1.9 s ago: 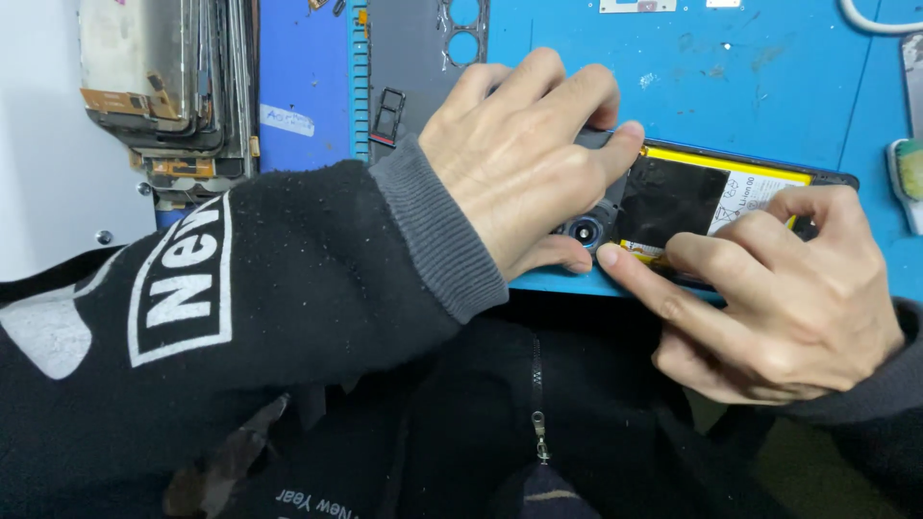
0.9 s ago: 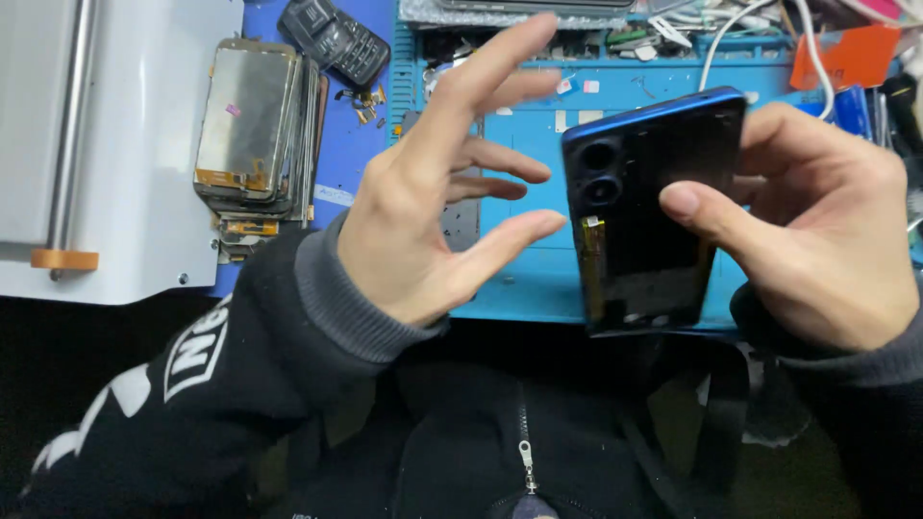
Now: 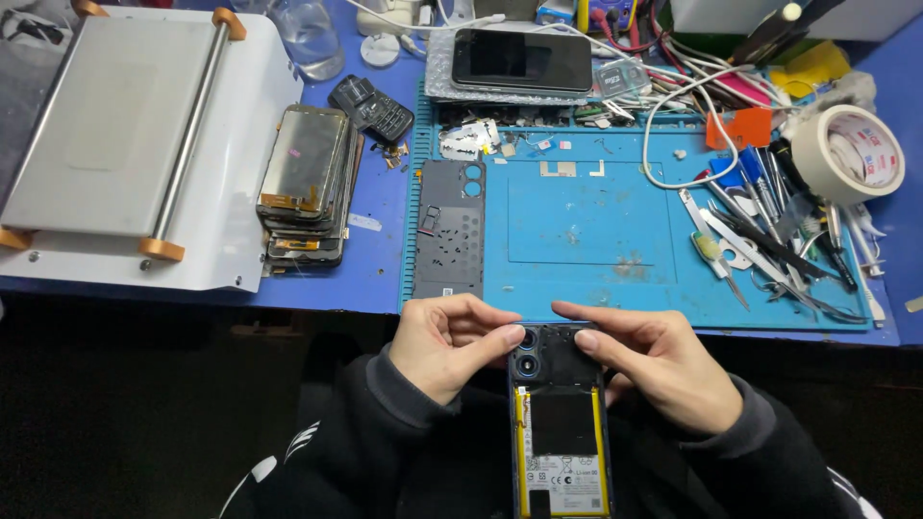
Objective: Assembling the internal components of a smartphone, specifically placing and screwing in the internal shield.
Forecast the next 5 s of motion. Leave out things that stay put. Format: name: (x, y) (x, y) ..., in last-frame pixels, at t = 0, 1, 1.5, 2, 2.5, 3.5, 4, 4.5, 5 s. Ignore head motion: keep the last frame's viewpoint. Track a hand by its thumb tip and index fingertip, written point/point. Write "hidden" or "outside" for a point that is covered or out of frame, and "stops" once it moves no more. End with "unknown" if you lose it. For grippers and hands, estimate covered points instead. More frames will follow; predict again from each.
blue smartphone with exposed battery: (558, 430) (563, 438) (557, 435) (551, 437) (580, 401) (613, 371) (627, 410) (588, 372) (600, 296)
left hand: (516, 335)/(518, 325) (560, 337)/(544, 347) (545, 330)/(540, 341) (549, 330)/(552, 345) (516, 338)/(540, 363) (507, 299)/(547, 344) (516, 298)/(523, 345) (489, 336)/(510, 361) (506, 310)/(495, 244)
right hand: (584, 337)/(558, 310) (604, 330)/(603, 353) (601, 384)/(588, 377) (593, 382)/(595, 392) (628, 349)/(616, 347) (620, 306)/(587, 328) (627, 330)/(583, 342) (628, 360)/(608, 345) (620, 262)/(615, 259)

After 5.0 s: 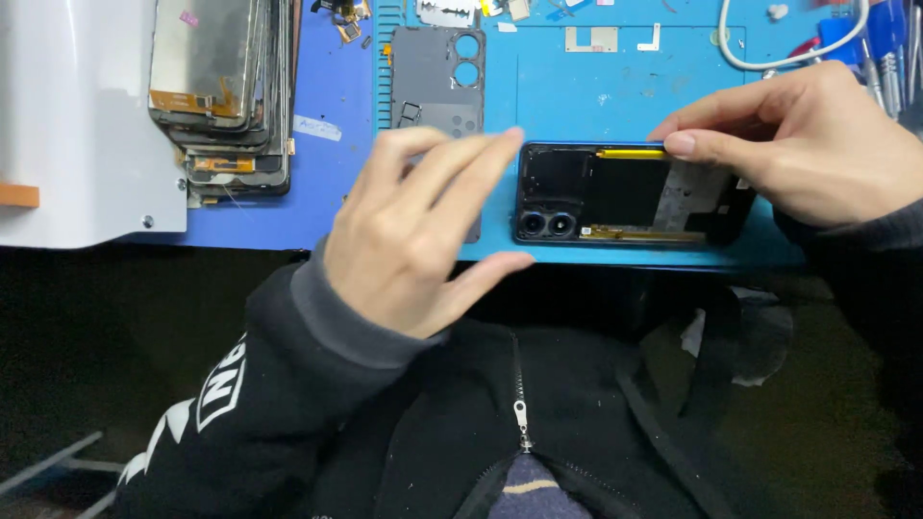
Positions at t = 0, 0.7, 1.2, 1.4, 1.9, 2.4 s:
blue smartphone with exposed battery: (637, 195) (634, 203) (626, 214) (630, 220) (670, 239) (631, 189)
left hand: (518, 244)/(505, 140) (567, 230)/(544, 191) (572, 245)/(540, 212) (566, 256)/(539, 224) (550, 244)/(528, 210) (536, 150)/(530, 133)
right hand: (677, 149)/(666, 141) (701, 238)/(699, 187) (700, 247)/(702, 199) (697, 266)/(709, 209) (806, 267)/(781, 249) (765, 153)/(756, 130)

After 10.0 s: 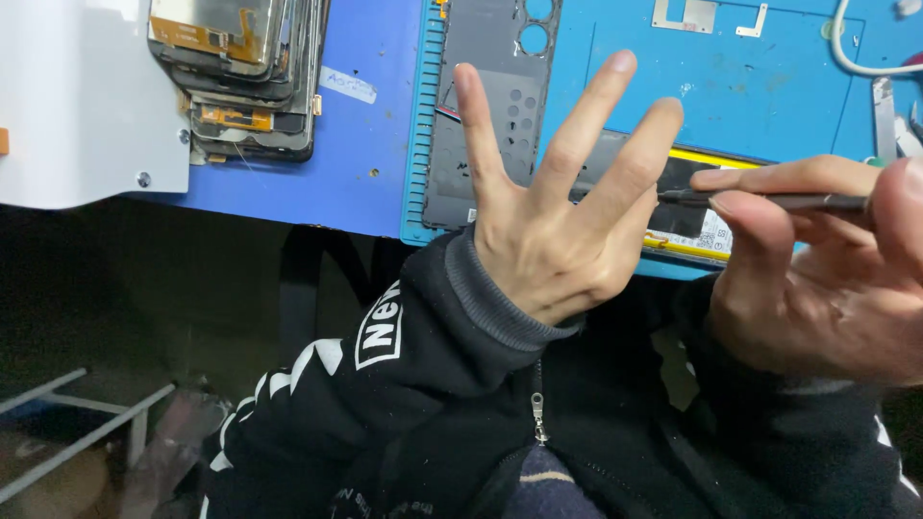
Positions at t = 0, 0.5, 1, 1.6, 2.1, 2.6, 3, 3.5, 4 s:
dark precision screwdriver with silver cap: (786, 202) (858, 201) (788, 205) (801, 200) (794, 206) (897, 212) (918, 213) (862, 228) (760, 263)
left hand: (619, 173)/(618, 177) (642, 189)/(621, 181) (665, 187)/(700, 141) (659, 176)/(737, 126) (675, 196)/(707, 176) (673, 161)/(680, 160) (662, 156)/(676, 163) (682, 163)/(682, 176) (701, 179)/(700, 193)
right hand: (738, 193)/(919, 142) (908, 205)/(889, 164) (695, 196)/(684, 186) (729, 210)/(689, 202) (707, 211)/(691, 234) (757, 189)/(761, 180) (754, 171)/(773, 160) (729, 157)/(746, 129) (737, 197)/(753, 168)

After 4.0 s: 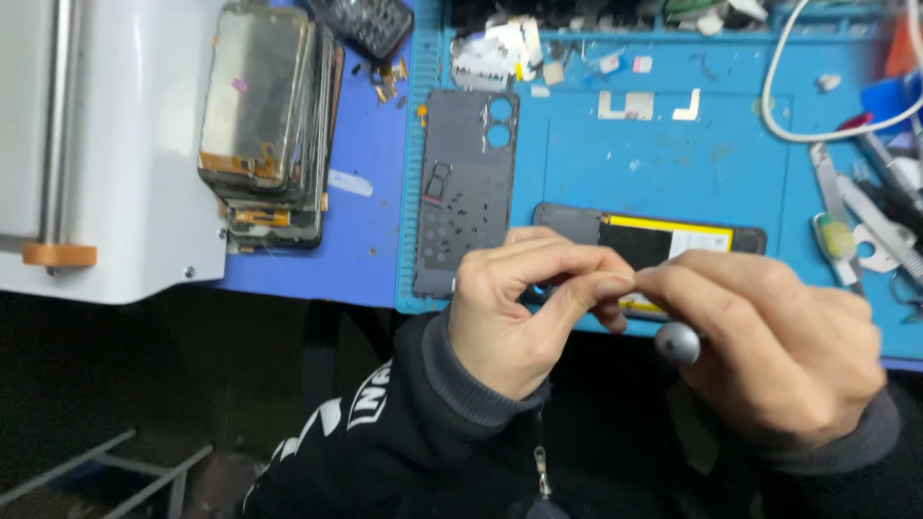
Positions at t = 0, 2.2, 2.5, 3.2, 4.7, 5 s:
dark precision screwdriver with silver cap: (678, 343) hidden (884, 242) (783, 272) (667, 263) (650, 262)
tiny black screw: hidden hidden hidden (632, 283) hidden (592, 282)
left hand: (622, 277)/(625, 286) (584, 248)/(591, 242) (611, 267)/(620, 256) (616, 285)/(627, 280) (632, 302)/(597, 269) (577, 325)/(545, 225)

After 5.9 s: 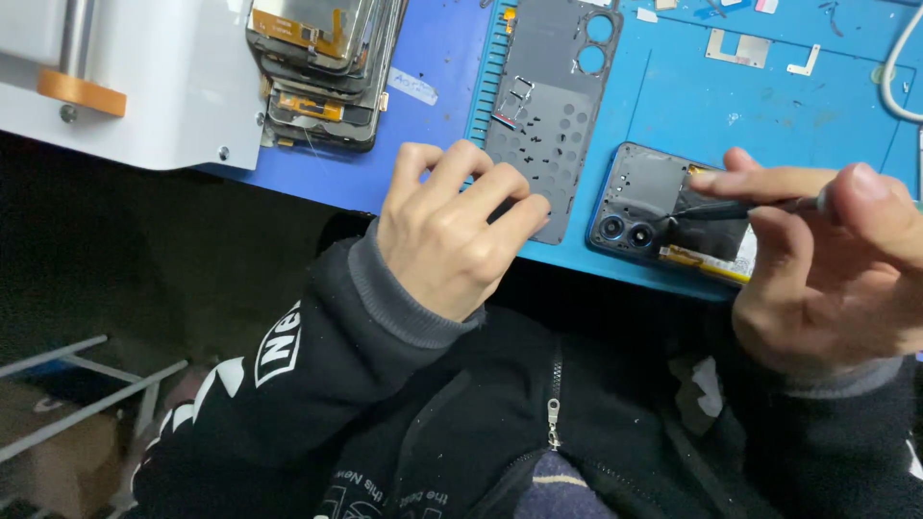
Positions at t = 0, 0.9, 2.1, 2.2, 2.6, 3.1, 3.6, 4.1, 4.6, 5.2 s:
dark precision screwdriver with silver cap: (750, 208) hidden (823, 236) (798, 209) (719, 218) (686, 207) (708, 217) (694, 208) (684, 213) (701, 210)
tiny black screw: hidden hidden (653, 217) (648, 212) (637, 213) (623, 215) hidden hidden hidden hidden
left hand: (520, 219)/(534, 203) (588, 183)/(581, 173) (644, 209)/(634, 205) (640, 206)/(624, 210) (601, 227)/(622, 208) (585, 223)/(613, 199) (457, 170)/(462, 151) (506, 204)/(513, 200) (522, 185)/(517, 204) (590, 189)/(585, 191)
right hand: (758, 214)/(827, 197) (715, 214)/(850, 173) (770, 201)/(808, 212) (766, 207)/(821, 201) (709, 209)/(810, 187) (712, 207)/(773, 192) (720, 198)/(807, 180) (714, 190)/(809, 184) (653, 218)/(777, 193) (671, 209)/(787, 178)

